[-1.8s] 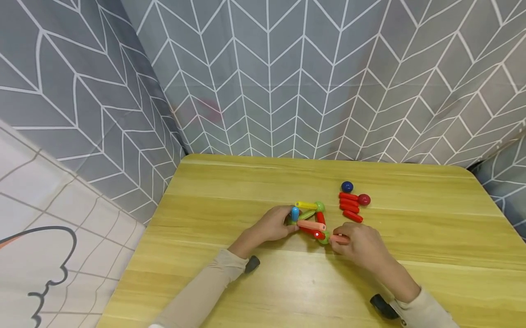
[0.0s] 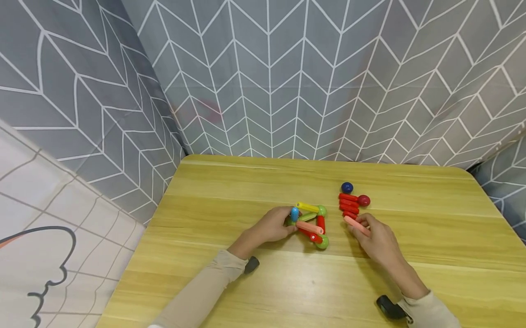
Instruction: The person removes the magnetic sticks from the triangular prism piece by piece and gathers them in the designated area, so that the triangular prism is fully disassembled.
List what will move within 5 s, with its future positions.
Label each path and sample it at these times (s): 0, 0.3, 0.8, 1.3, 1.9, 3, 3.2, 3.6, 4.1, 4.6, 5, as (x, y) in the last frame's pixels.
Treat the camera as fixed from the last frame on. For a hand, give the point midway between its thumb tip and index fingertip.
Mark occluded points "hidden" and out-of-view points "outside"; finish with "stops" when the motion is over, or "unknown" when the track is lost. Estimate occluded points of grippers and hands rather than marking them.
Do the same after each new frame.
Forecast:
magnetic stick-and-ball frame: (311, 225) (310, 226) (310, 226) (310, 226) (310, 226) (306, 219) stops
right hand: (351, 225) (348, 228) (347, 226) (348, 224) (350, 222) (311, 224) (307, 225) (301, 232) stops

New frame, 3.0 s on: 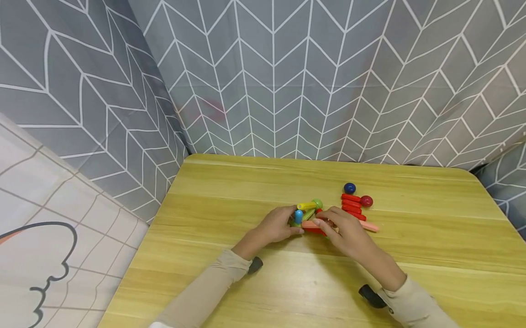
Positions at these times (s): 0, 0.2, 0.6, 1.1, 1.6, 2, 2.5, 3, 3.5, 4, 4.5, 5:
long pink magnetic stick: (313, 224) (313, 224) (313, 226) (311, 226) (311, 226) (312, 227) (313, 229) (323, 224) (348, 216) (360, 223) (361, 230) (361, 229)
right hand: (314, 223) (311, 224) (305, 230) (302, 230) (301, 229) (301, 230) (300, 231) (309, 225) (337, 216) (349, 223) (351, 228) (354, 228)

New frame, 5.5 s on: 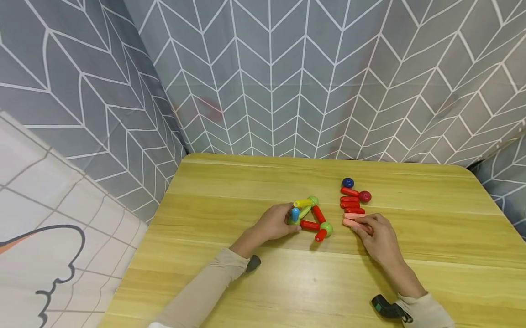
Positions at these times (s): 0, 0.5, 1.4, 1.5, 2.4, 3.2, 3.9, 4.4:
magnetic stick-and-ball frame: (310, 218) (310, 219) (310, 224) (310, 225) (305, 228) (309, 224) stops
long pink magnetic stick: (358, 225) (358, 223) (370, 226) stops
long yellow magnetic stick: (302, 203) (303, 204) (307, 206) (307, 206) (307, 206) (333, 199) (339, 214) (336, 217)
short red magnetic stick: (321, 235) (318, 237) (307, 242) stops
right hand: (354, 225) (356, 224) (332, 214) (326, 213) (301, 207) (326, 201) (334, 216) (326, 216)

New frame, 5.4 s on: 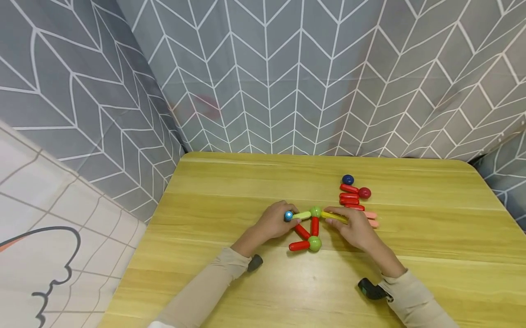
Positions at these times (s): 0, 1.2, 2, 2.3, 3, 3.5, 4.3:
long yellow magnetic stick: (334, 217) (337, 219) (360, 219) (362, 223) (360, 229) (357, 229) (356, 227)
right hand: (324, 217) (329, 218) (351, 216) (354, 221) (352, 230) stops

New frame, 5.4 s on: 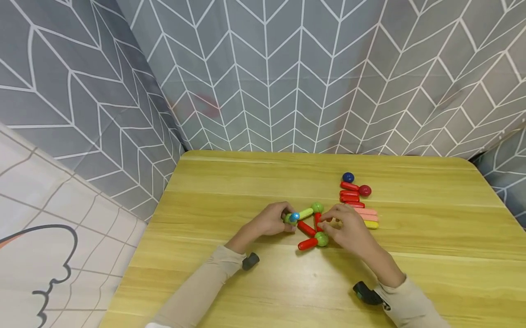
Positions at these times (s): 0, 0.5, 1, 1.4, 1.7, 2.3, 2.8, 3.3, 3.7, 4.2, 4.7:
short red magnetic stick: (307, 244) (309, 247) (312, 251) (313, 249) (310, 251) (312, 250) (328, 250) (334, 249) (341, 243) (341, 239) (343, 239)
right hand: (319, 226) (304, 234) (304, 236) (303, 232) (300, 243) (302, 257) (316, 256) (326, 249) (329, 242) (328, 238) (331, 238)

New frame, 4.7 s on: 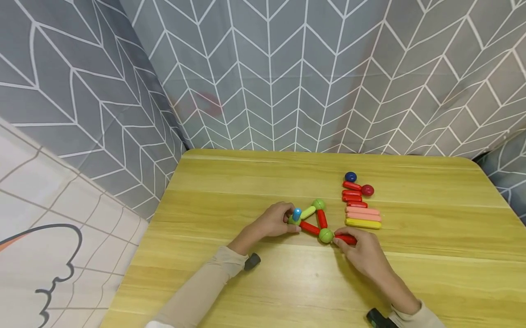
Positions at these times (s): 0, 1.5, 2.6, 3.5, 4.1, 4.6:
magnetic stick-and-ball frame: (312, 220) (313, 220) (313, 220) (313, 228) (310, 235) (310, 236)
short red magnetic stick: (345, 239) (388, 202) (380, 202) stops
right hand: (333, 238) (385, 201) (379, 203) (352, 200) (296, 215) (293, 214)

